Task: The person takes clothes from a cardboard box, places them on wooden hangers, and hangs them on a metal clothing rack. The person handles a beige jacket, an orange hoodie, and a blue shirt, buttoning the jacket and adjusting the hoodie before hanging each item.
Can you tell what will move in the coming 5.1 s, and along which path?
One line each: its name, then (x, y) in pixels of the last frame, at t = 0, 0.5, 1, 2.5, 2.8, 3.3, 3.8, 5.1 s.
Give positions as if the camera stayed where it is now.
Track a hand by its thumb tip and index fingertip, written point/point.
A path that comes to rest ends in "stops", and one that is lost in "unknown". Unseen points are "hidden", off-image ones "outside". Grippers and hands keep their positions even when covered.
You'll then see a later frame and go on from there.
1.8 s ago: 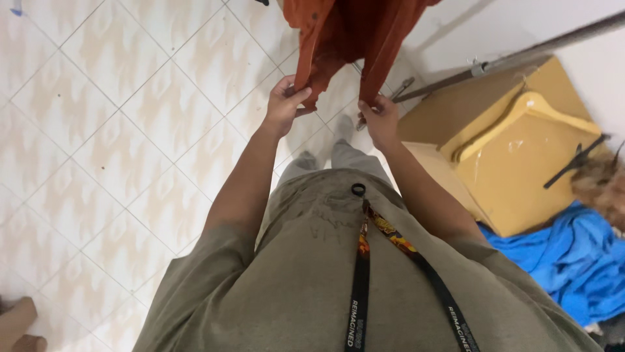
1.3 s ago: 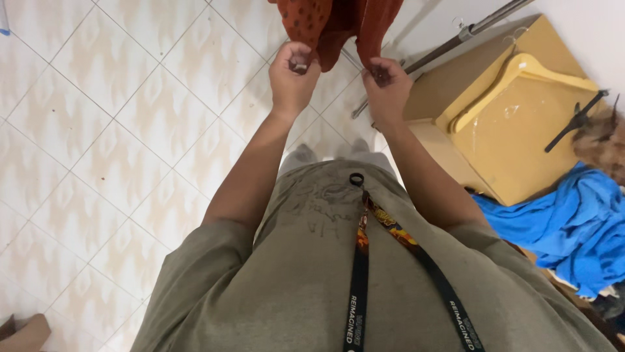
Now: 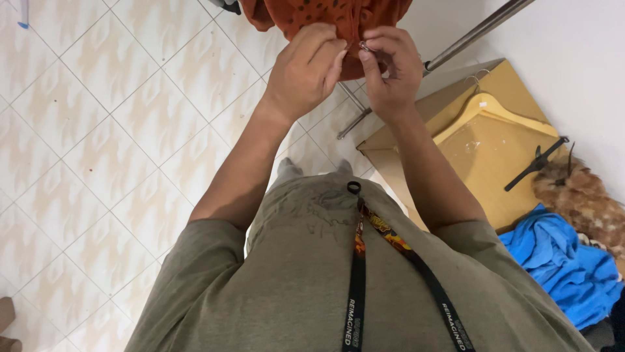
orange spotted hoodie: (337, 17) (343, 27) (336, 48) (329, 45) (329, 34) (317, 30) (321, 34) (331, 44)
left hand: (341, 54)/(339, 46) (327, 23)/(327, 22) (329, 40)/(331, 37) (332, 50)/(331, 48) (332, 41)/(331, 42) (327, 68)/(331, 69) (330, 76)/(335, 70) (350, 71)/(351, 74)
right hand: (364, 50)/(369, 45) (366, 46)/(370, 39) (356, 43)/(353, 38) (348, 52)/(348, 44) (341, 53)/(341, 42) (348, 51)/(353, 55) (351, 68)/(352, 55) (351, 91)/(374, 58)

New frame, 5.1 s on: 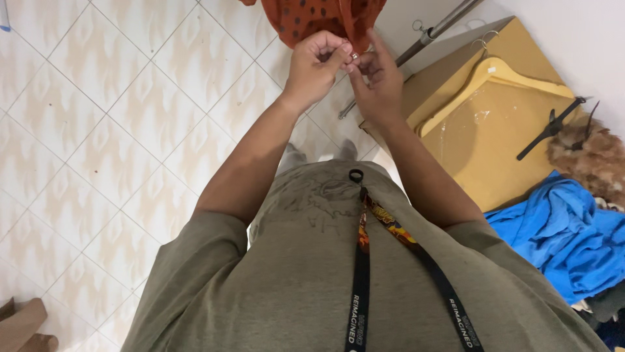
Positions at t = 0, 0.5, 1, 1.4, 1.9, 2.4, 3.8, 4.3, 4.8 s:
orange spotted hoodie: (324, 18) (326, 20) (328, 30) (330, 38) (332, 41) (327, 39) (327, 46) (338, 46) (342, 47)
left hand: (347, 46)/(348, 50) (351, 51)/(350, 55) (352, 78)/(356, 71) (354, 74)/(353, 70) (354, 74)/(353, 70) (352, 86)/(354, 83) (355, 88)/(346, 87) (357, 79)/(357, 76) (364, 77)/(359, 78)
right hand: (349, 68)/(372, 29) (355, 64)/(374, 33) (358, 83)/(353, 79) (359, 83)/(352, 83) (352, 81)/(352, 82) (363, 93)/(361, 95) (359, 91)/(354, 91) (365, 86)/(362, 82) (380, 78)/(373, 77)

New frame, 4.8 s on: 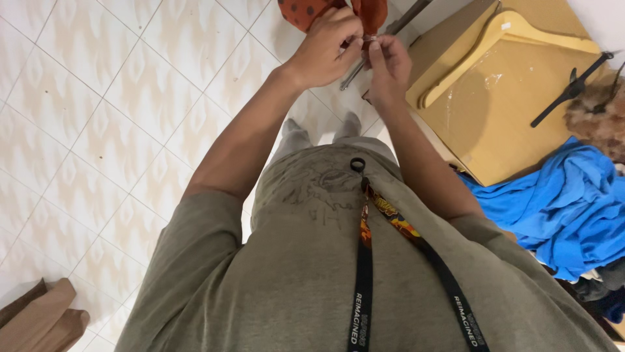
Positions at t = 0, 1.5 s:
orange spotted hoodie: (332, 10) (318, 2)
left hand: (358, 44)/(352, 45) (345, 30)/(336, 33)
right hand: (376, 43)/(369, 43) (361, 27)/(357, 35)

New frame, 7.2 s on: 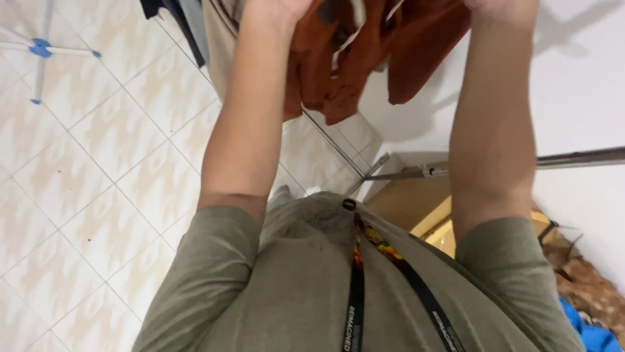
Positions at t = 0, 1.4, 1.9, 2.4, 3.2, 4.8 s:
orange spotted hoodie: hidden hidden hidden (361, 64) (342, 59) (327, 54)

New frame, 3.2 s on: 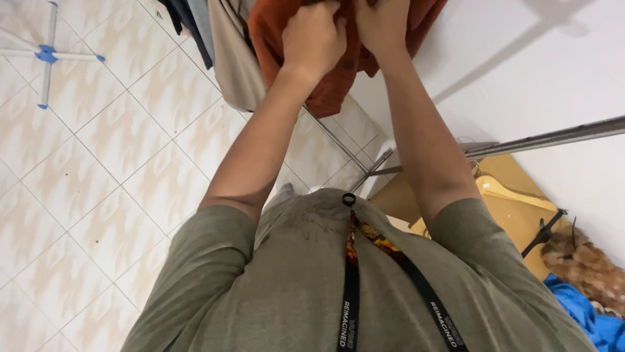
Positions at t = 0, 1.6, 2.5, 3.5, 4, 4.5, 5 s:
orange spotted hoodie: (342, 49) (327, 45) (313, 123) stops
blue shirt: (584, 315) (584, 315) (584, 315) (584, 315) outside outside outside
left hand: (344, 20)/(339, 7) (264, 19)/outside (398, 226)/(427, 206) (465, 348)/(483, 335) (537, 305)/(523, 275) (542, 326)/(556, 324) outside
right hand: outside outside (422, 260)/(461, 274) outside outside outside outside

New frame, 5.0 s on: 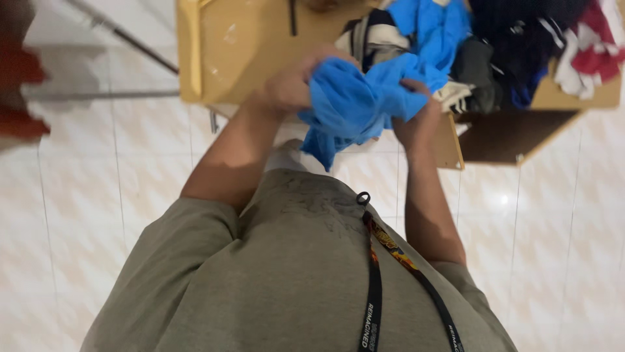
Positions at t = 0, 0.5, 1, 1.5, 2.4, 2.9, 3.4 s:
blue shirt: (371, 88) (255, 169) (137, 195) (80, 207) (158, 190) (169, 194) (131, 215)
wooden hanger: (191, 24) (191, 24) (191, 24) (191, 24) (191, 24) (191, 24) (199, 4)
left hand: (328, 100)/(345, 70) (180, 171)/(174, 159) outside (10, 231)/outside (87, 213)/(93, 216) (129, 206)/(131, 196) (94, 222)/(107, 213)
right hand: (389, 96)/(400, 81) (332, 130)/(319, 131) (213, 117)/(230, 101) (117, 80)/(119, 57) (211, 112)/(213, 104) (231, 94)/(214, 79) (219, 80)/(217, 70)

